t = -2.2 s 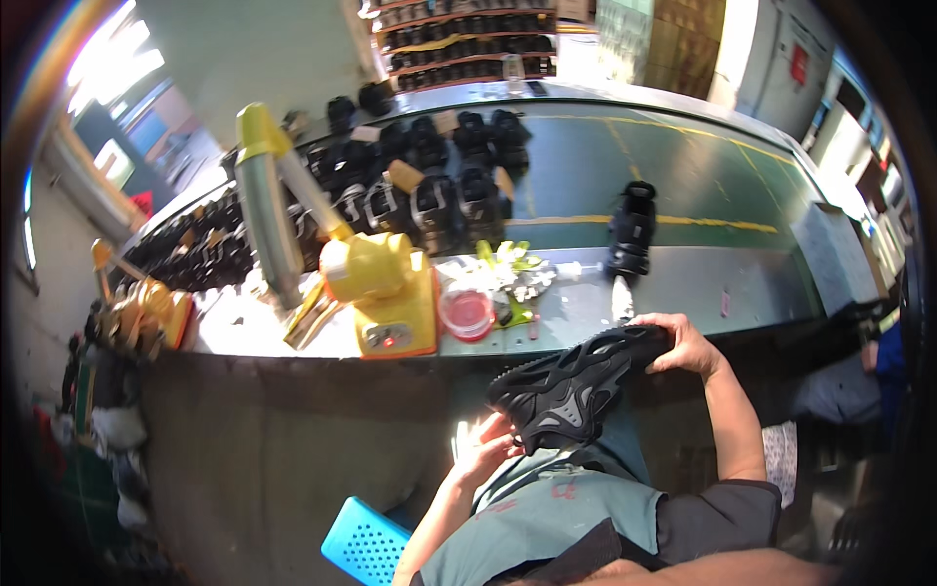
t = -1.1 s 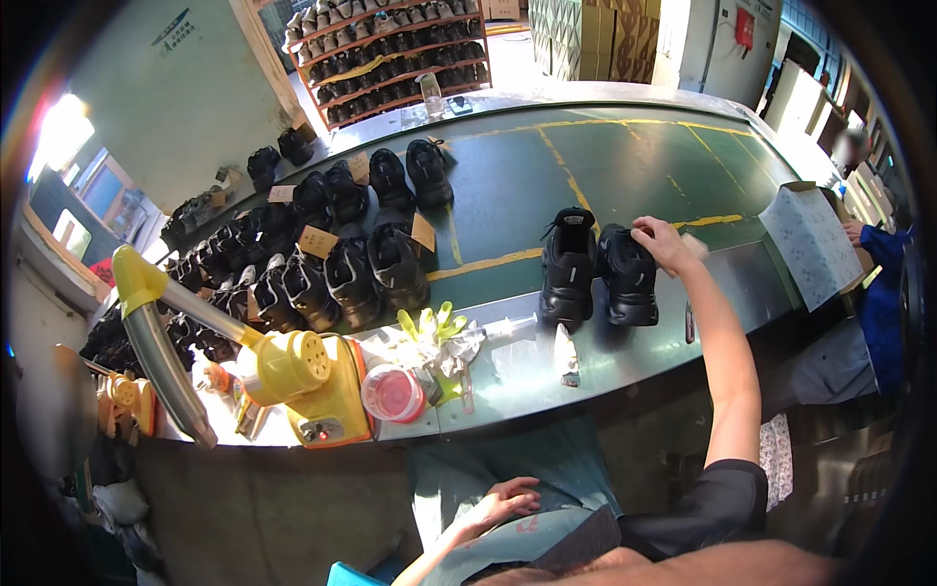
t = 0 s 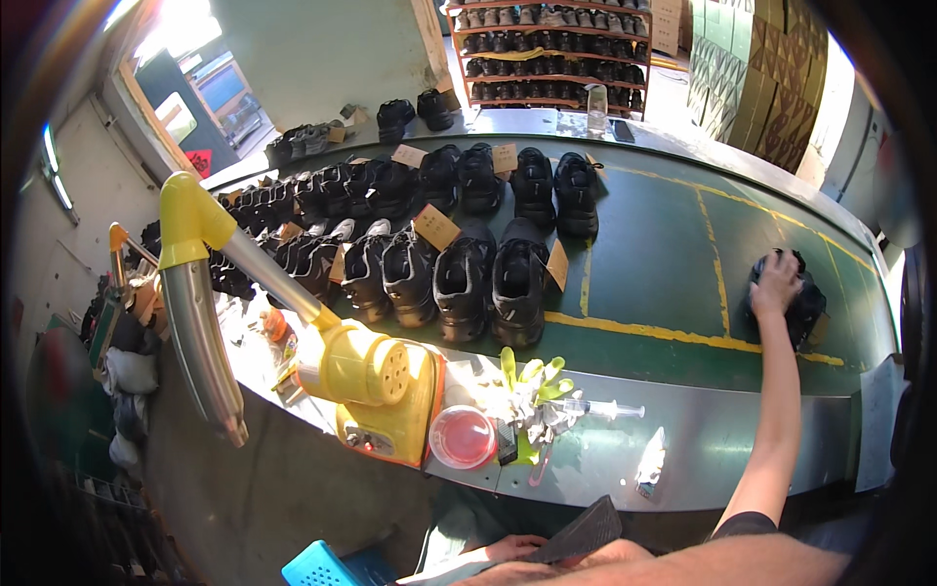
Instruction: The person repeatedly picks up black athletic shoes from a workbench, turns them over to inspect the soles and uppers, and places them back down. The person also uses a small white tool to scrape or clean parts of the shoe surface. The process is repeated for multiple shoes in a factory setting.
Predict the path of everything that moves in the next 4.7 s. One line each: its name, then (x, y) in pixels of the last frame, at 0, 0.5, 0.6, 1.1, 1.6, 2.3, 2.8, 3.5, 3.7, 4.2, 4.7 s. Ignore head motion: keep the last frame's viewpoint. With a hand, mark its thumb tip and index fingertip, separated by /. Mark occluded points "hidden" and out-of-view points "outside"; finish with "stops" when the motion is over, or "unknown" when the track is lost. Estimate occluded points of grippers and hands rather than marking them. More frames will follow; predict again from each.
black athletic shoe: (463, 281) (465, 285) (497, 297) (698, 420) (685, 453) (359, 526) (328, 477) (345, 497) (322, 467) (335, 485) (348, 495)
black athletic shoe with tag: (518, 283) (519, 261) (560, 314) (754, 423) (752, 452) (726, 492) stops
left hand: (540, 551)/(551, 543) (540, 550)/(550, 539) (547, 555)/(558, 537) (655, 484)/(661, 443) (604, 484)/(612, 448) (348, 565)/(374, 538) (320, 522)/(343, 506) (343, 537)/(352, 505) (307, 523)/(320, 489) (336, 528)/(339, 494) (350, 519)/(353, 486)
right hand: (747, 284)/(764, 255) (478, 311)/(489, 291) (524, 314)/(533, 291) (710, 473)/(727, 455) (701, 482)/(711, 470) (362, 479)/(353, 460) (319, 425)/(320, 406) (323, 462)/(323, 434) (318, 400)/(318, 405) (329, 437)/(324, 414) (346, 483)/(330, 443)

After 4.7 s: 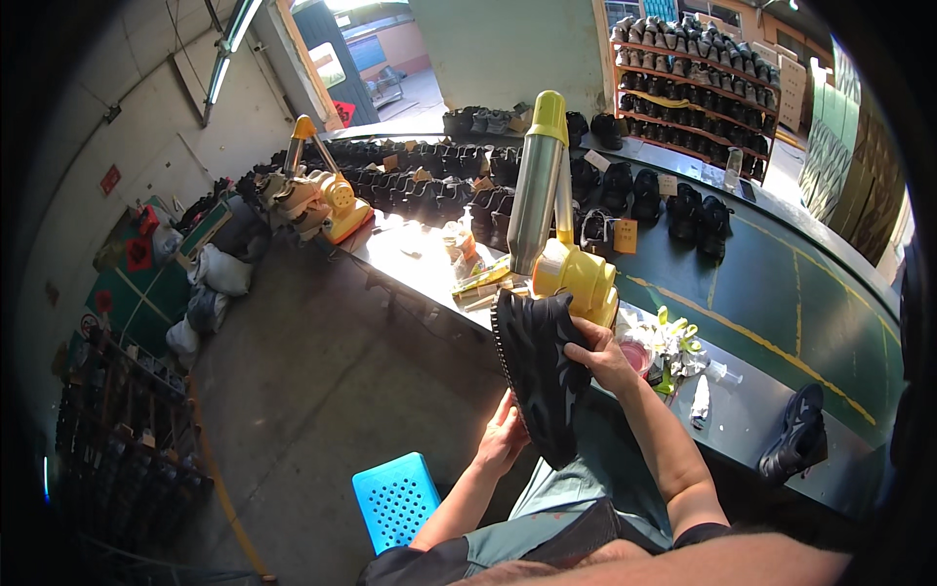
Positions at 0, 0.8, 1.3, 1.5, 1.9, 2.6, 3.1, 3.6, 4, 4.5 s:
black athletic shoe: (540, 374) (536, 387) (538, 363) (534, 373) (532, 377) (510, 374) (486, 373) (478, 356) (512, 387) (544, 354)
left hand: (516, 407)/(520, 384) (511, 419)/(506, 393) (497, 412)/(499, 381) (494, 426)/(500, 396) (521, 462)/(484, 409) (496, 449)/(478, 406) (450, 435)/(474, 414) (447, 414)/(474, 393) (513, 453)/(532, 429) (469, 369)/(460, 319)
right hand: (566, 348)/(553, 320) (553, 362)/(555, 339) (557, 318)/(552, 316) (555, 332)/(553, 326) (553, 355)/(557, 334) (592, 371)/(598, 354) (599, 369)/(601, 360) (602, 393)/(602, 387) (535, 460)/(570, 388) (607, 372)/(594, 318)

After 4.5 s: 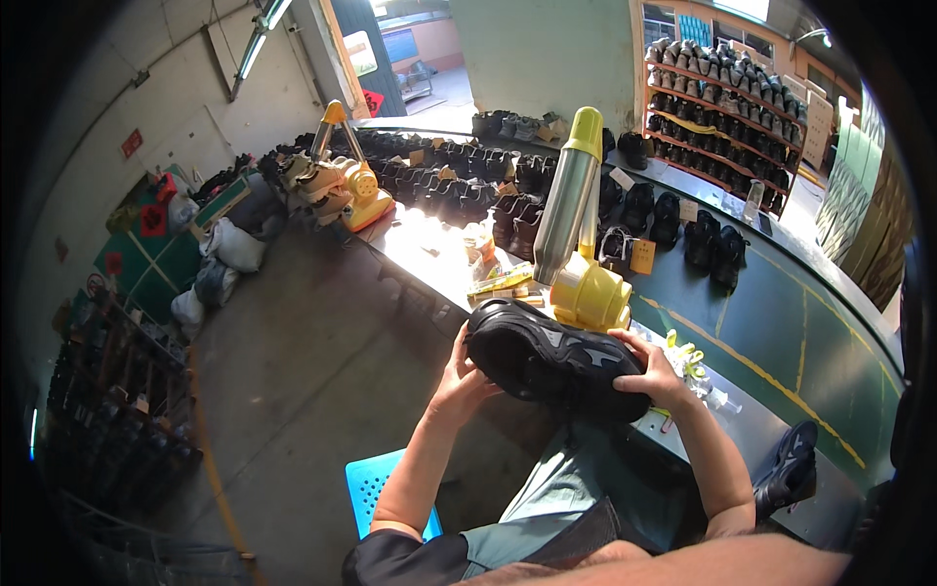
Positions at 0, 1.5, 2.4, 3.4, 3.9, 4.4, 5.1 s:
black athletic shoe: (556, 363) (590, 363) (562, 391) (570, 501) (577, 505) (571, 507) (560, 514)
small white pointed tool: (699, 428) (699, 428) (699, 428) (700, 423) (705, 442) (637, 481) (599, 491)
left hand: (483, 371)/(477, 320) (540, 361)/(512, 322) (522, 445)/(527, 388) (547, 484)/(566, 479) (561, 490)/(573, 482) (564, 494)/(575, 485) (561, 500)/(571, 493)
right hand: (616, 388)/(608, 334) (645, 400)/(646, 356) (591, 443)/(573, 431) (697, 431)/(721, 417) (685, 464)/(689, 461) (611, 506)/(615, 496) (590, 507)/(588, 500)

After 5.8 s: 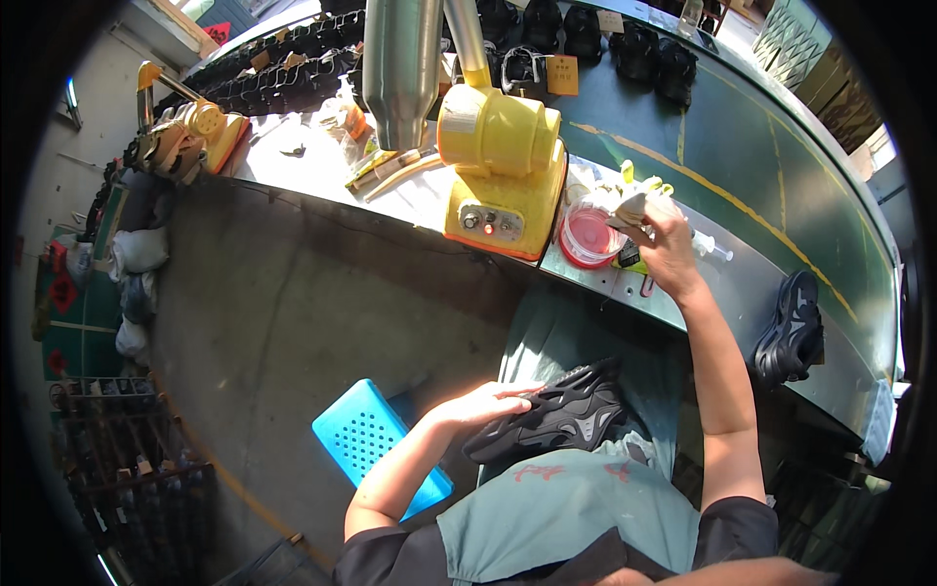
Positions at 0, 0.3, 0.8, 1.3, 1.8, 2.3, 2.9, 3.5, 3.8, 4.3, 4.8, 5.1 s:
black athletic shoe: (553, 418) (548, 412) (548, 415) (548, 415) (557, 415) (549, 417) (546, 421) (554, 415) (560, 395) (586, 376) (619, 384) (619, 391)
small white pointed tool: (630, 211) (599, 219) (631, 202) (608, 417) (577, 456) (579, 435) (576, 418) (715, 304) (731, 295) stops
left hand: (531, 409)/(545, 390) (527, 407)/(544, 388) (525, 405)/(541, 386) (533, 422)/(539, 389) (547, 425)/(548, 395) (544, 424)/(545, 392) (540, 420)/(545, 393) (517, 423)/(531, 390) (506, 417)/(530, 379) (503, 389)/(522, 369) (566, 421)/(565, 358) (581, 397)/(552, 346)
right hand: (625, 226)/(624, 207) (597, 234)/(597, 220) (627, 210)/(624, 199) (588, 418)/(589, 414) (571, 440)/(569, 439) (574, 431)/(572, 428) (571, 427)/(564, 424) (707, 321)/(711, 318) (715, 319)/(730, 303) (652, 384)/(666, 336) (677, 398)/(696, 359) (663, 421)/(696, 379)

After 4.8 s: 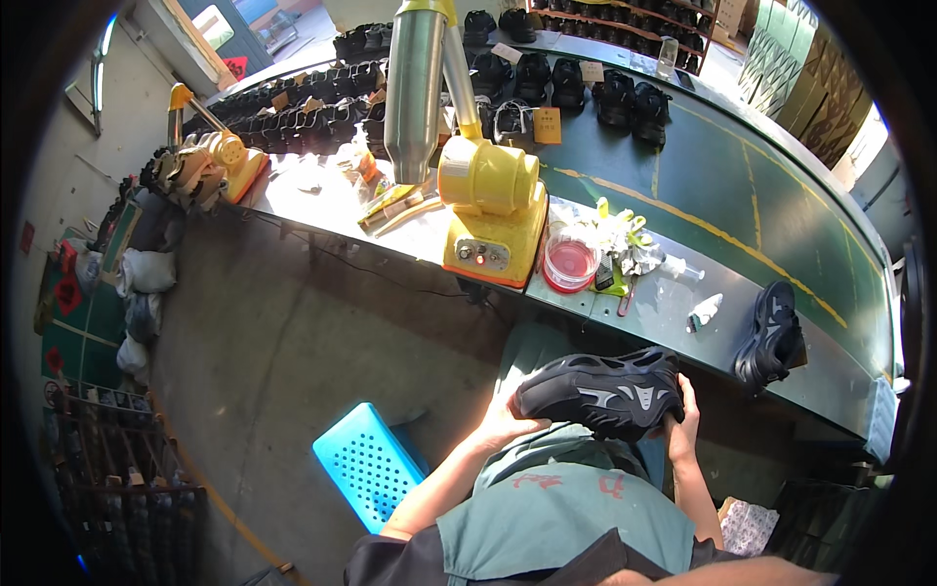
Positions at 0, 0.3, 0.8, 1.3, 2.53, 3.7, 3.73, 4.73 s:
black athletic shoe: (600, 396) (601, 402) (609, 407) (610, 411) (694, 389) (701, 378) (707, 373) (751, 266)
left hand: (551, 427)/(549, 372) (565, 408)/(537, 363) (574, 417)/(553, 382) (592, 414)/(574, 380) (668, 431)/(666, 385) (686, 381)/(686, 365) (686, 383)/(685, 365) (652, 412)/(650, 409)
right hand: (659, 408)/(674, 370) (647, 430)/(674, 387) (637, 433)/(659, 384) (630, 431)/(653, 382) (694, 447)/(711, 422) (695, 435)/(717, 415) (701, 427)/(721, 408) (772, 387)/(785, 380)

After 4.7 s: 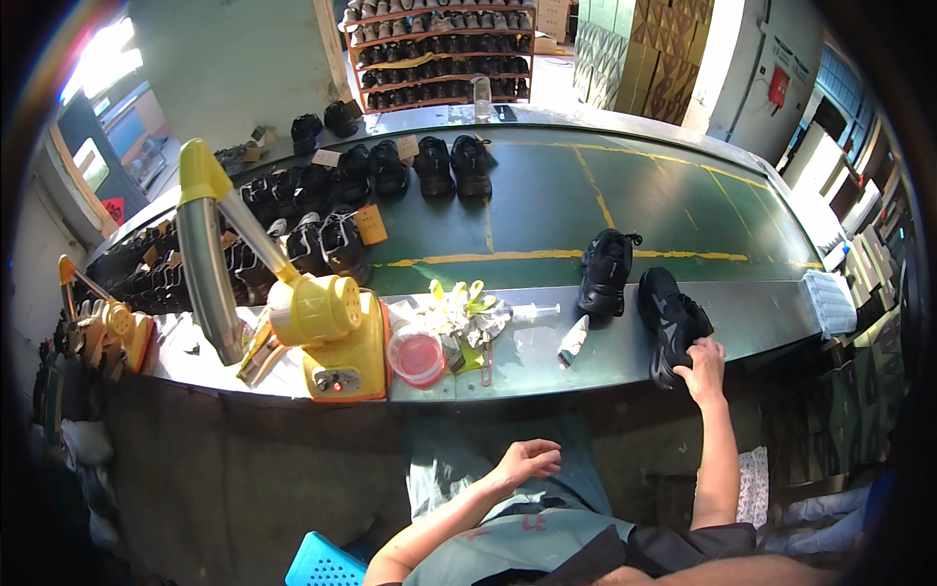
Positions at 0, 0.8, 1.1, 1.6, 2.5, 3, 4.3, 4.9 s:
black athletic shoe with tag: (671, 325) (373, 443) (330, 425) (336, 425) (313, 407) (330, 425) (323, 428) (315, 446)
left hand: (557, 453)/(560, 447) (372, 502)/(409, 476) (336, 492)/(374, 458) (361, 475)/(395, 445) (324, 467)/(337, 429) (353, 474)/(364, 452) (319, 482)/(326, 454) (369, 491)/(302, 474)
right hand: (679, 367)/(691, 354) (373, 410)/(358, 383) (315, 366)/(317, 363) (319, 376)/(311, 357) (294, 344)/(292, 346) (319, 387)/(304, 363) (312, 369)/(302, 359) (311, 448)/(314, 397)

